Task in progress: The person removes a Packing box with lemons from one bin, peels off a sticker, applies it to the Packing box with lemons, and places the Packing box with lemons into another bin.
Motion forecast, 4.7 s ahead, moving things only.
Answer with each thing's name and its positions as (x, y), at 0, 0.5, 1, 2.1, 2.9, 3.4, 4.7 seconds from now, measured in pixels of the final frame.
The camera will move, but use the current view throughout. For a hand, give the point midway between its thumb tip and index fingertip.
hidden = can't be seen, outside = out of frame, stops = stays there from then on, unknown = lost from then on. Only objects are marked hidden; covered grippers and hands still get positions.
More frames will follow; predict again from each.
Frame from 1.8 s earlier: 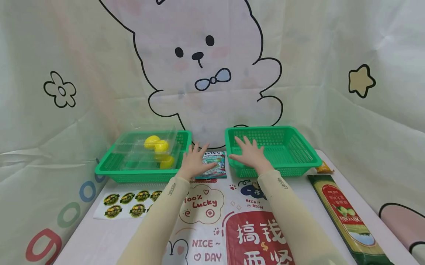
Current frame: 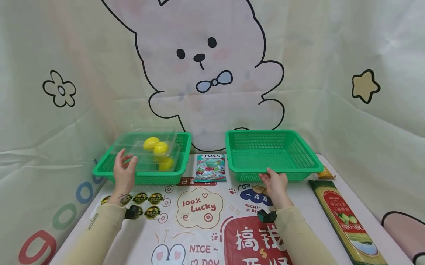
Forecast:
clear plastic box with two lemons: (145, 145) (145, 145) (146, 144) (149, 142) (181, 159) (196, 201) (205, 209)
left hand: (131, 152) (111, 139) (114, 142) (124, 142) (148, 161) (159, 199) (175, 214)
right hand: (274, 168) (274, 168) (273, 169) (275, 168) (275, 169) (275, 169) (250, 200)

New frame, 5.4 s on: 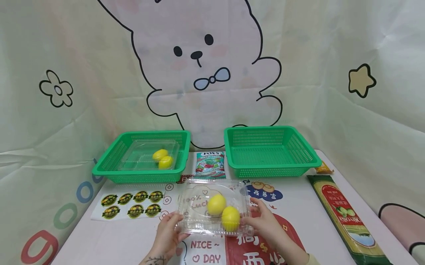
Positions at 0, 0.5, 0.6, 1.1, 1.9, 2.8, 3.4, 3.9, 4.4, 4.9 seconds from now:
clear plastic box with two lemons: (212, 207) (214, 204) (213, 203) (212, 198) stops
white sheet of stickers: (129, 205) (129, 205) (129, 205) (129, 205) (129, 205) (129, 205) (133, 206) (146, 189) (175, 212) (180, 219)
round black and yellow sticker: (109, 199) (109, 199) (109, 199) (109, 199) (109, 199) (109, 199) (110, 199) (130, 174) (149, 182) (169, 190)
left hand: (184, 215) (186, 213) (185, 210) (185, 202) (162, 195) (110, 209) (104, 208) (126, 182) (175, 199) (193, 212)
right hand: (249, 209) (250, 205) (249, 205) (247, 199) (253, 195) (260, 199) (259, 200) (252, 201) (211, 222) (196, 208)

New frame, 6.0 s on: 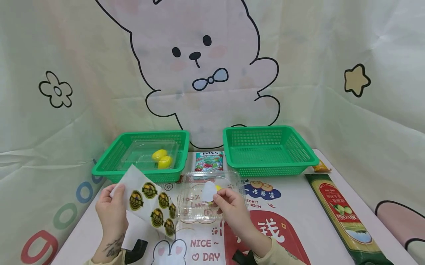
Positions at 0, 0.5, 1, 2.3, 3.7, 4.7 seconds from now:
round black and yellow sticker: (209, 192) (220, 188) (222, 188) (210, 186) (214, 186) (215, 187)
left hand: (125, 185) (109, 194) unknown
right hand: (216, 198) (228, 194) (230, 194) (219, 192) (220, 188) (219, 194)

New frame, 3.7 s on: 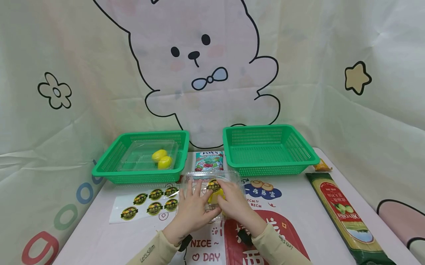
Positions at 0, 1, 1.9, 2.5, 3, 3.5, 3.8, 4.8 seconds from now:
clear plastic box with two lemons: (211, 194) (211, 194) (211, 194) (211, 196) (210, 201) (211, 188) (210, 185) (211, 194)
round black and yellow sticker: (214, 185) (215, 187) (215, 187) (214, 187) (212, 191) (215, 178) (214, 173) (213, 183)
left hand: (220, 200) (218, 199) (183, 186) (184, 197) (179, 200) (171, 194) (191, 195) (189, 194)
right hand: (220, 188) (219, 194) (246, 182) (244, 192) (243, 197) (243, 194) (238, 193) (254, 188)

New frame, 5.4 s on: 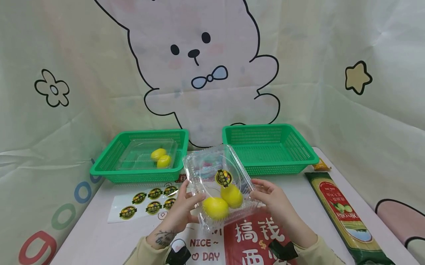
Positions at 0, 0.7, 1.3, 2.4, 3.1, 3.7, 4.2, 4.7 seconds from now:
clear plastic box with two lemons: (218, 187) (244, 142) (255, 134) (250, 143) (252, 146) stops
round black and yellow sticker: (224, 177) (247, 135) (256, 128) (250, 137) (253, 142) stops
left hand: (198, 186) (210, 156) (225, 150) (227, 149) (228, 149) (229, 149) (228, 150) (220, 157)
right hand: (254, 187) (273, 147) (281, 135) (273, 142) (277, 150) (266, 148) (263, 146) (255, 148)

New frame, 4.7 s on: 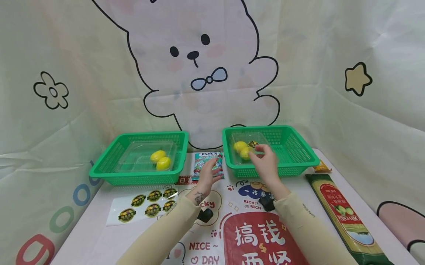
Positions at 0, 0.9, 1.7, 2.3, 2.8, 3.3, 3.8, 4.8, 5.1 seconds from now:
clear plastic box with two lemons: (147, 158) (147, 158) (147, 158) (147, 158) (147, 158) (147, 158) (149, 155) (148, 151) (149, 146)
left hand: (219, 159) (182, 169) (129, 142) (123, 139) (128, 142) (129, 146) (124, 152) (118, 152) (116, 149)
right hand: (255, 150) (254, 166) (270, 166) stops

